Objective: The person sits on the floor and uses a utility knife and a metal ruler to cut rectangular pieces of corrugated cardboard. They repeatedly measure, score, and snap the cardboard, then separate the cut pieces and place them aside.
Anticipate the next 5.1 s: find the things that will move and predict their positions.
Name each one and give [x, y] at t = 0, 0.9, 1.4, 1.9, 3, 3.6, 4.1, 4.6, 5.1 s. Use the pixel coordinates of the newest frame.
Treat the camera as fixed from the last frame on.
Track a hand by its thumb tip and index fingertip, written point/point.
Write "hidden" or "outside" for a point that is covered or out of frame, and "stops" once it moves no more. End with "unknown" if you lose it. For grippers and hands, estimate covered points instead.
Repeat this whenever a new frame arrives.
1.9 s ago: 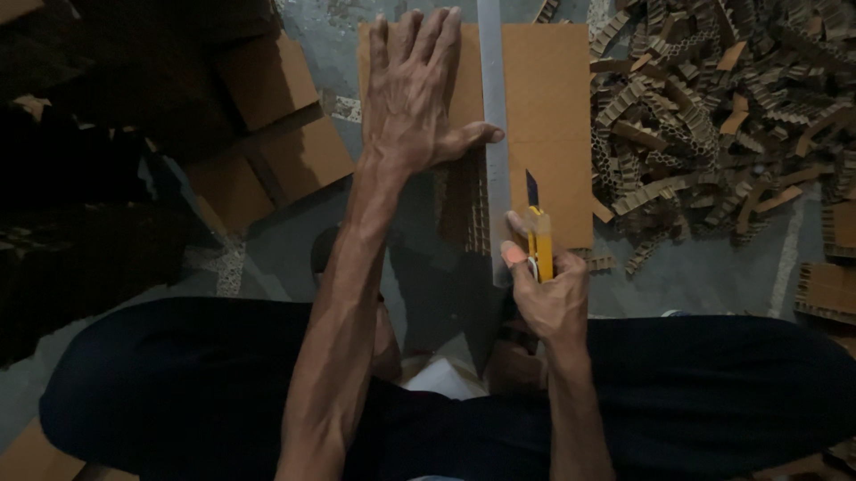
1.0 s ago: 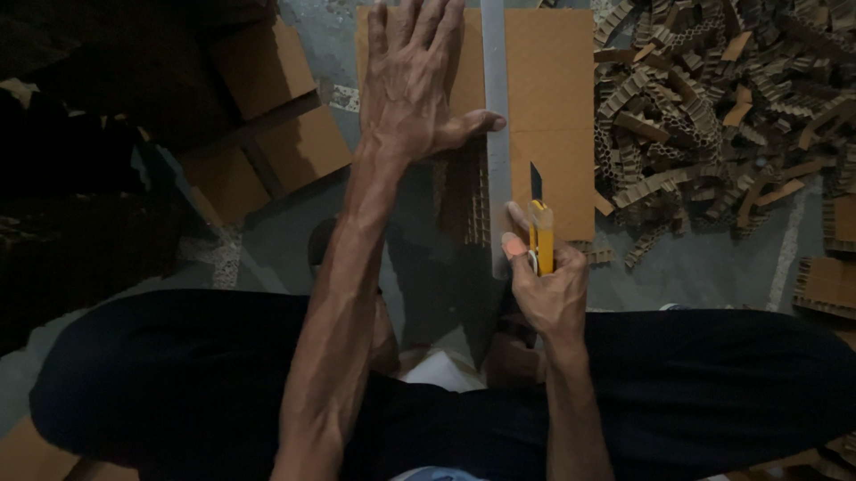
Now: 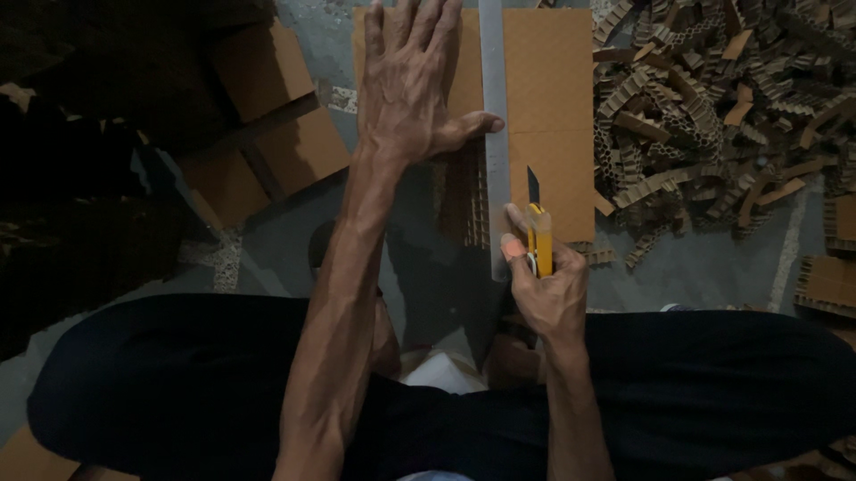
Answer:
yellow utility knife: [540, 235] [542, 236] [540, 233] [520, 227] [510, 66] [504, 96] [524, 294] [546, 250] [620, 235]
metal ruler: [495, 128] [495, 130] [492, 127] [474, 120] [481, 126] [480, 136] [483, 130] [487, 124] [532, 124]
left hand: [501, 136]/outside [501, 137]/outside [493, 130]/[484, 33] [470, 190]/[466, 29] [473, 193]/[471, 37] [474, 195]/[475, 46] [476, 201]/[475, 39] [471, 196]/[477, 18] [429, 155]/[443, 18]
right hand: [505, 239]/[515, 211] [505, 242]/[517, 211] [504, 238]/[513, 209] [493, 231]/[502, 208] [507, 73]/[524, 65] [501, 132]/[513, 130] [522, 318]/[532, 309] [507, 250]/[520, 248] [588, 239]/[613, 219]

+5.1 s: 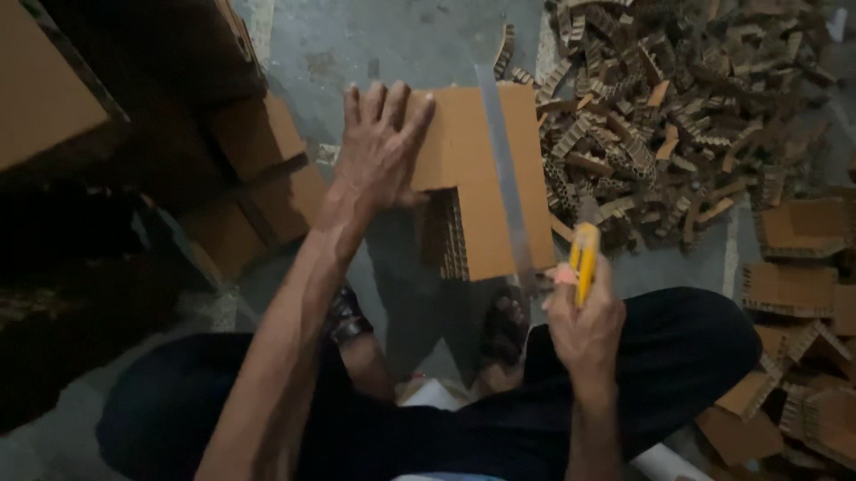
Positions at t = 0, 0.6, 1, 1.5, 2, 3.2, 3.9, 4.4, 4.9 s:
yellow utility knife: [584, 258] [484, 128] [478, 125] [489, 142] [513, 299] [472, 141] [464, 129] [469, 169] [503, 271]
metal ruler: [504, 174] [505, 175] [505, 181] [517, 210] [513, 181] [500, 170] [503, 172] [504, 184] [506, 171]
left hand: [420, 203]/[426, 97] [420, 204]/[424, 95] [424, 210]/[425, 96] [422, 204]/[428, 101] [427, 197]/[433, 97] [422, 201]/[409, 91] stops
right hand: [560, 263]/[578, 245] [480, 140]/[489, 92] [482, 137]/[485, 88] [482, 121]/[468, 113] [507, 300]/[494, 256] [472, 150]/[476, 105] [467, 126]/[455, 91] [478, 171]/[464, 163] [498, 280]/[501, 256]

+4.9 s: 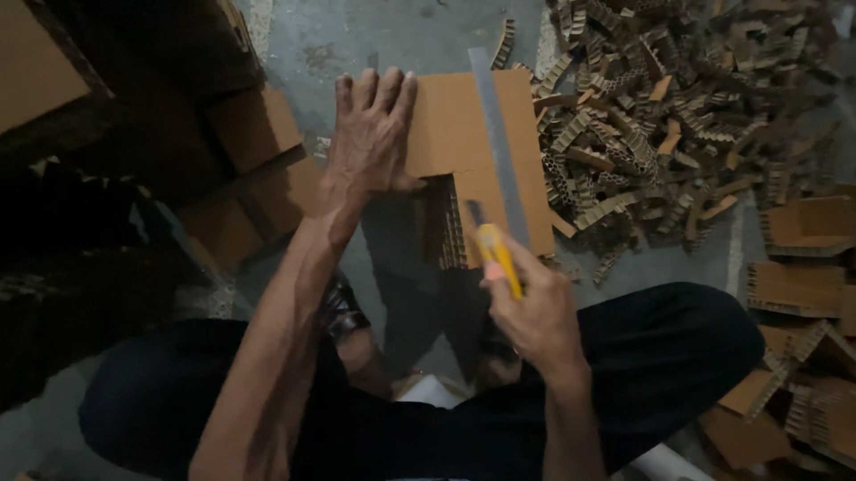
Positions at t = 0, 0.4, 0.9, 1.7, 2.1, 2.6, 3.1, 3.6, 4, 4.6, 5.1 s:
yellow utility knife: [499, 259] [550, 273] [562, 283] [522, 226] [471, 146] [464, 139] [477, 194] [531, 240] [519, 220] [504, 237] [502, 237]
metal ruler: [502, 158] [506, 169] [530, 151] [487, 137] [487, 124] [483, 120] [489, 126] [490, 138] [489, 140] [471, 156] [470, 157]
L-shaped honeycomb cardboard piece: [457, 152] [460, 156] [430, 177] [438, 174] stops
left hand: [423, 182]/[406, 74] [430, 199]/[408, 78] [471, 275]/[357, 204] [465, 324]/[417, 210] [466, 320]/[436, 205] [469, 323]/[437, 204] [454, 308]/[437, 205] [463, 309]/[437, 204] [470, 206]/[436, 103] stops
right hand: [493, 268]/[497, 245] [523, 264]/[531, 262] [532, 277]/[532, 255] [516, 234]/[534, 191] [471, 159]/[477, 122] [465, 145]/[464, 114] [485, 204]/[480, 192] [519, 242]/[535, 219] [497, 220]/[517, 208] [486, 235]/[502, 210] [484, 237]/[497, 214]

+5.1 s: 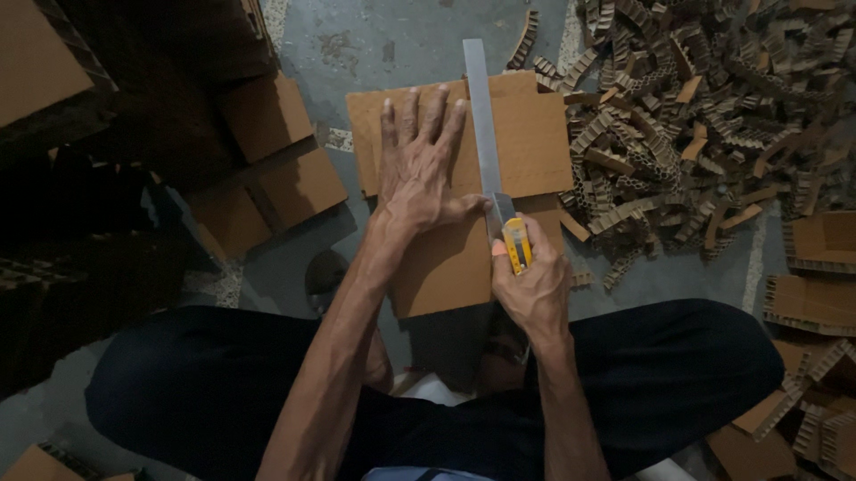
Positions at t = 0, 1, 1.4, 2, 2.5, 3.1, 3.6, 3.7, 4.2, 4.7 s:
yellow utility knife: [516, 244] [516, 243] [514, 245] [515, 244] [516, 244] [527, 232] [510, 144] [510, 143] [520, 177] [552, 251]
metal ruler: [488, 159] [487, 157] [484, 160] [487, 158] [488, 157] [480, 169] [484, 170] [485, 169] [488, 170] [493, 176]
left hand: [486, 213]/[455, 101] [484, 214]/[457, 101] [481, 216]/[461, 98] [485, 215]/[472, 107] [484, 213]/[472, 107] [474, 212]/[466, 109] [479, 212]/[470, 109] stops
right hand: [497, 243]/[512, 220] [498, 243]/[510, 223] [495, 244]/[505, 229] [497, 242]/[509, 223] [496, 245]/[508, 222] [516, 227]/[528, 189] [505, 144]/[510, 115] [505, 139]/[511, 110] [513, 169]/[506, 134] [537, 234]/[557, 216]

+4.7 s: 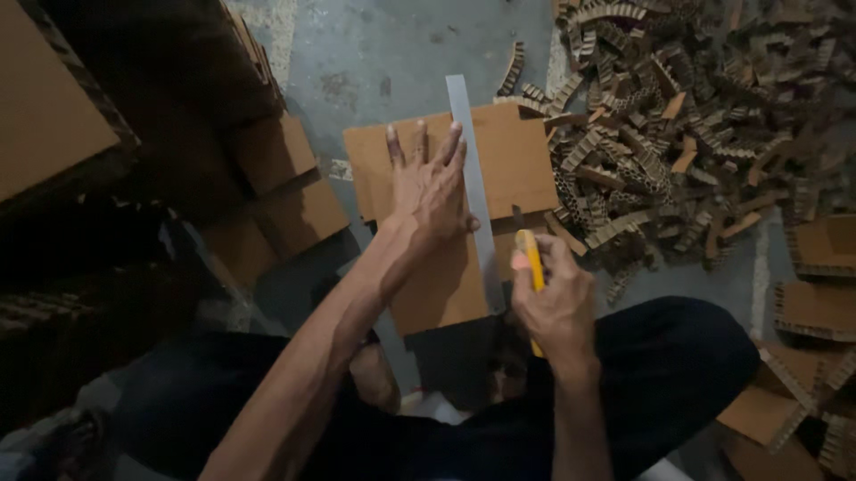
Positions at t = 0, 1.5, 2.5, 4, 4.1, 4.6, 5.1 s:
yellow utility knife: [531, 262] [460, 163] [436, 189] [517, 268] [524, 272] [487, 211] [529, 273]
metal ruler: [476, 195] [482, 199] [427, 154] [500, 180] [495, 181] [474, 173] [468, 205]
L-shaped honeycomb cardboard piece: [452, 203] [452, 203] [452, 203] [427, 195] [423, 195] [366, 177] [432, 268]
left hand: [474, 228]/[457, 137] [463, 330]/[438, 206] [458, 331]/[437, 206] [410, 256]/[356, 239] [384, 250]/[363, 247] [343, 265]/[341, 254] [381, 279]/[277, 206]
right hand: [515, 247]/[534, 229] [476, 147]/[471, 138] [480, 187]/[484, 153] [503, 250]/[533, 218] [507, 251]/[529, 221] [494, 207]/[517, 169] [558, 323]/[547, 280]

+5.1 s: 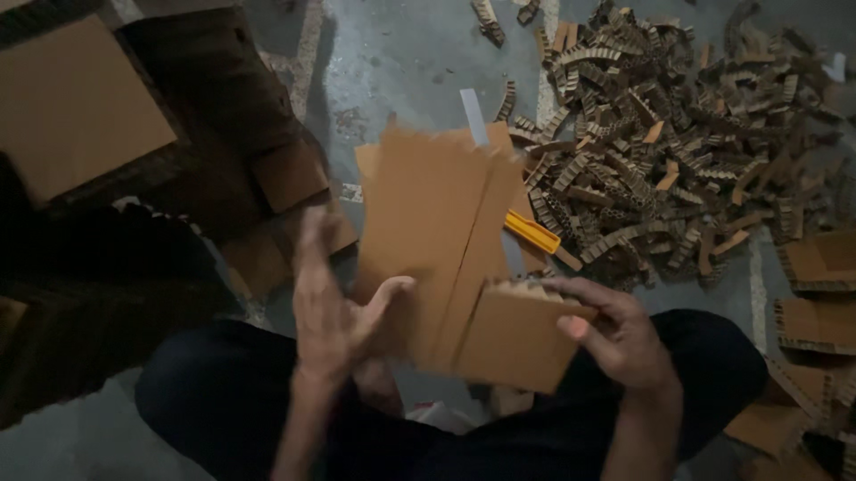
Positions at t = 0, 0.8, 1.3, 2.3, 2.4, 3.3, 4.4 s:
L-shaped honeycomb cardboard piece: [448, 267] [444, 311] [448, 341] [474, 328] [476, 320] stops
left hand: [405, 277]/[317, 212] [443, 336]/[420, 306] [444, 356]/[434, 324] [484, 397]/[464, 368] [489, 388]/[474, 359] [483, 381]/[480, 340] [488, 375]/[494, 342]
right hand: [563, 317]/[550, 281] [503, 282]/[525, 221] [555, 300]/[479, 284] [481, 360]/[506, 298] [493, 333]/[513, 299] [506, 338]/[486, 281] [512, 372]/[521, 264]

